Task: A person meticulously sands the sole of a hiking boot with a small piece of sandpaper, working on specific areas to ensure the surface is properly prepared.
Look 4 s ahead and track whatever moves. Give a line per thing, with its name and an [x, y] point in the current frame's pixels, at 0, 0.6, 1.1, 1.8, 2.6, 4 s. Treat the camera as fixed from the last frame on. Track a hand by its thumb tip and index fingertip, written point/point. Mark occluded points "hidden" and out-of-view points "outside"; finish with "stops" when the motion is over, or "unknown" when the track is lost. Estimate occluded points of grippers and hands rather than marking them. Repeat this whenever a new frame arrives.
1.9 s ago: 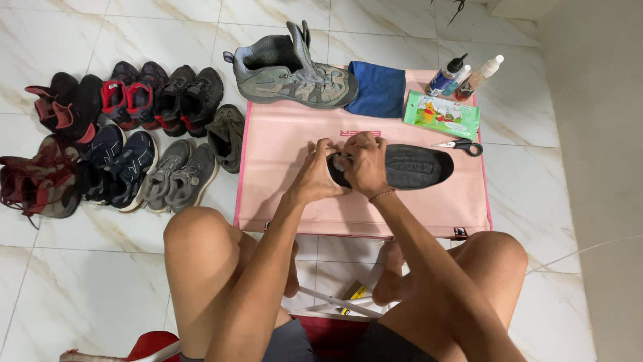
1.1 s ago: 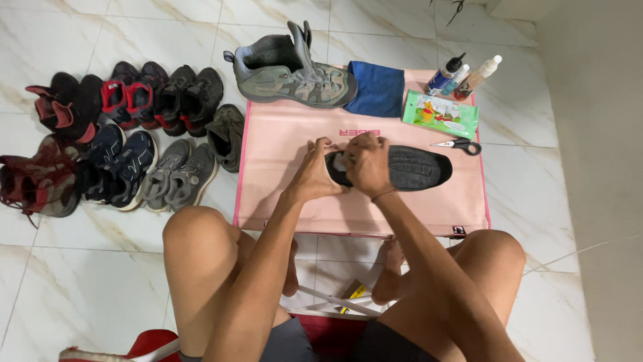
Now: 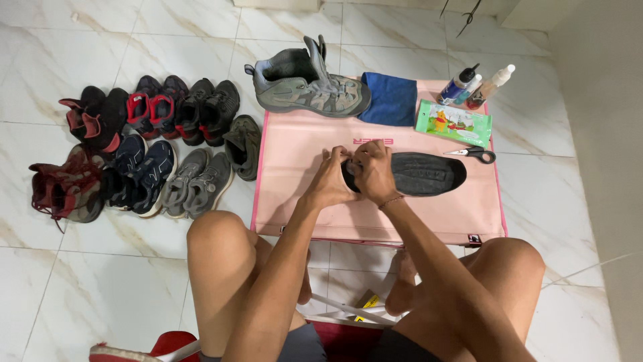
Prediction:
black detached boot sole: [404, 175] [403, 176] [389, 168] [363, 184] [360, 212] [364, 211]
small gray sandpaper piece: [355, 165] [383, 163] [422, 152] [422, 146] [373, 156] [388, 160]
left hand: [363, 199]/[348, 152] [360, 199]/[349, 154] [336, 166]/[324, 160] [346, 145]/[340, 144] [361, 161]/[360, 162] [363, 166]/[365, 166]
right hand: [351, 167]/[356, 166] [384, 160]/[389, 160] [417, 141]/[419, 137] [424, 139]/[423, 133] [377, 150]/[376, 145] [394, 156]/[399, 157]

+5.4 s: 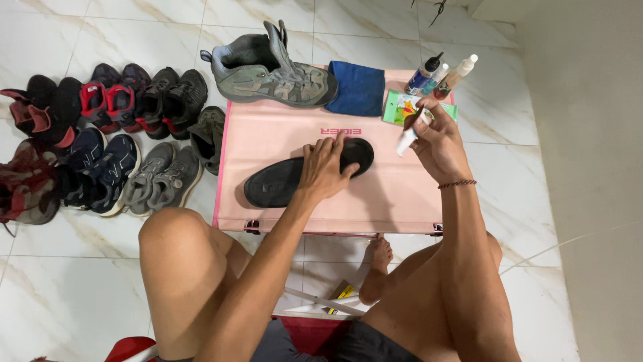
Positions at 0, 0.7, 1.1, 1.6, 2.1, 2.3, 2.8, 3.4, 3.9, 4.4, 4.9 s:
small gray sandpaper piece: [412, 131] [411, 151] [372, 163] [371, 153] [376, 169] [372, 151] [379, 171] [375, 159] [375, 154] [377, 172] [373, 154]
left hand: [356, 165]/[342, 133] [354, 191]/[347, 147] [352, 192]/[348, 149] [354, 191]/[351, 152] [353, 190]/[351, 151] [356, 190]/[352, 153] stops
right hand: [415, 118]/[416, 104] [398, 134]/[407, 126] [375, 161]/[387, 160] [375, 151]/[384, 149] [379, 165]/[387, 165] [375, 148]/[383, 147] [382, 169]/[388, 164] [378, 155]/[385, 153] [380, 149]/[385, 146] [384, 168]/[388, 164] [375, 151]/[386, 150]

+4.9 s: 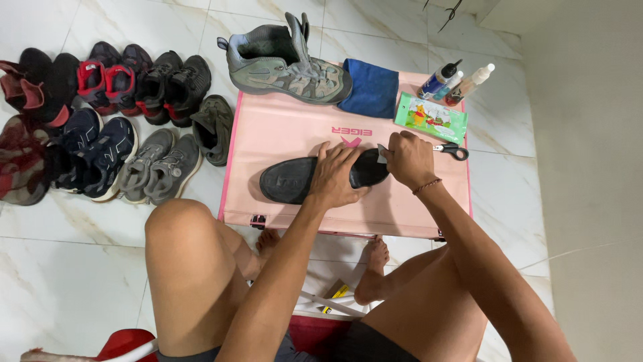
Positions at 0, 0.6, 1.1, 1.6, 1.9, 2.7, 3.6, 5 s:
black detached boot sole: [323, 176] [324, 175] [325, 176] [324, 174] [323, 159] [352, 143] [370, 143] [339, 153]
small gray sandpaper piece: [383, 155] [386, 151] [389, 170] [387, 149] [388, 154] [364, 159] [357, 179] [355, 162]
left hand: [366, 190]/[364, 151] [367, 189]/[365, 151] [365, 189]/[365, 150] [367, 188]/[365, 148] [362, 182]/[361, 133] [340, 108]/[327, 82] [378, 121]/[395, 106] [354, 199]/[352, 142]
right hand: [385, 151]/[396, 152] [388, 151]/[398, 150] [396, 172]/[398, 169] [389, 147]/[400, 149] [392, 155]/[399, 156] [366, 163]/[376, 163] [356, 184]/[360, 183] [353, 168]/[355, 163]

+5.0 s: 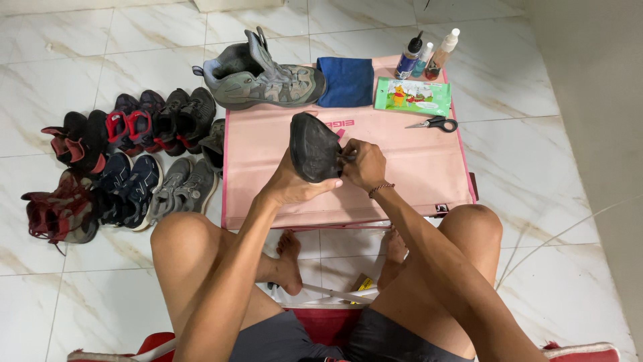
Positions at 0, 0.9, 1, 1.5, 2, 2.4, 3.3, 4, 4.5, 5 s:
black detached boot sole: [315, 150] [333, 133] [335, 131] [307, 140] [309, 138] [319, 133] [326, 139] [316, 137] [313, 143] [324, 142]
left hand: [338, 191]/[326, 137] [345, 177]/[325, 115] [339, 172]/[322, 117] [333, 179]/[328, 139] [329, 173]/[314, 131] [332, 173]/[323, 136] [331, 169]/[320, 129] [333, 169]/[312, 131] [332, 171]/[311, 135] [330, 164]/[312, 134]

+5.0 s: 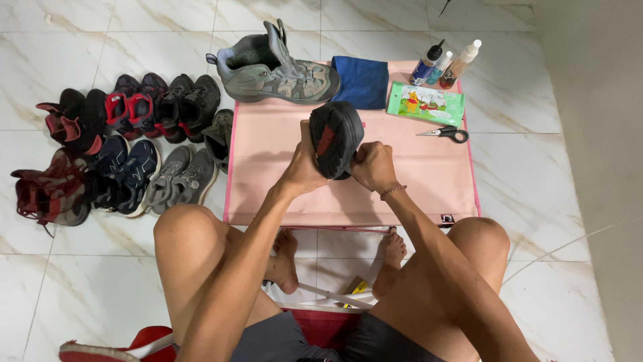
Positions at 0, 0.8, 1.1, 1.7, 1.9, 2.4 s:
black detached boot sole: [336, 141] [323, 142] [317, 140] [315, 141] [314, 139] [308, 141]
small gray sandpaper piece: [354, 162] [354, 168] [352, 170] [355, 172] [364, 172] [361, 169]
left hand: [340, 163]/[324, 131] [343, 173]/[321, 136] [343, 175]/[322, 135] [344, 173]/[321, 134] [341, 170]/[323, 134] [338, 172]/[333, 145]

